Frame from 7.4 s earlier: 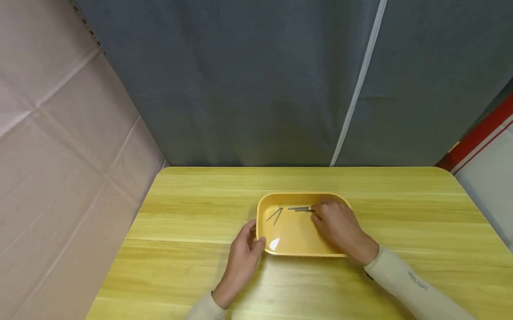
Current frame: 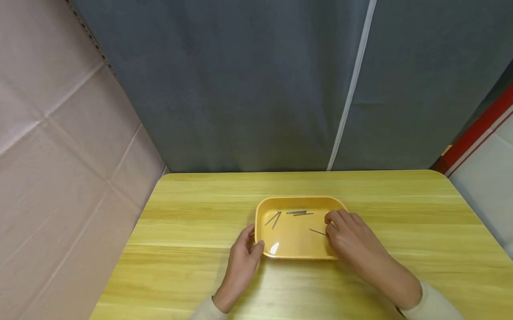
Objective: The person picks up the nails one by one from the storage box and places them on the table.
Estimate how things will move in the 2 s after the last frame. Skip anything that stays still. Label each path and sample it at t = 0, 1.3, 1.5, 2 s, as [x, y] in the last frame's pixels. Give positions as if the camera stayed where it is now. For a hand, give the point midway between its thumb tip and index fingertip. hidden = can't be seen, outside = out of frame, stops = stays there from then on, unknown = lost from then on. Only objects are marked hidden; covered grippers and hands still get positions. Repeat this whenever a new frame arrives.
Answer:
gray metal nail: [320, 233] [321, 247] [322, 248] [323, 255]
right hand: [339, 235] [336, 251] [337, 253] [340, 256]

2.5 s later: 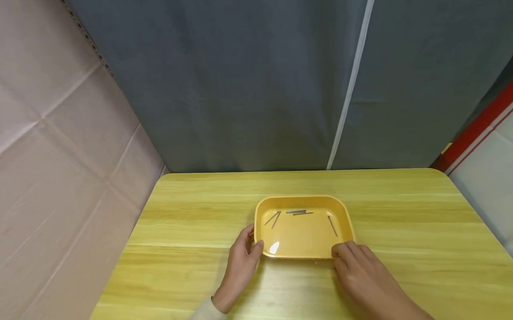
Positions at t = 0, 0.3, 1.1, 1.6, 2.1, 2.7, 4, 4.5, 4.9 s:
gray metal nail: [325, 260] [327, 269] [327, 285] [324, 288] stops
right hand: [342, 267] [342, 271] [336, 291] [328, 297] [324, 300] [325, 290] [327, 279] [330, 272] [334, 257]

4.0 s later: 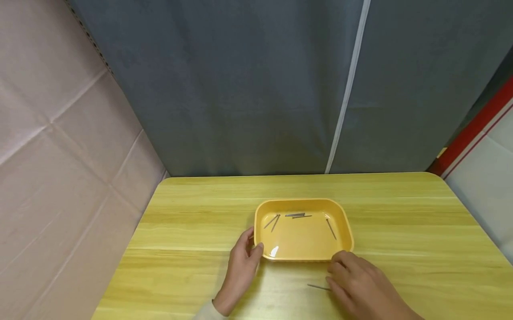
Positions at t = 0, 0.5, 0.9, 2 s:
right hand: [326, 279] [329, 271] [332, 257] [332, 239]

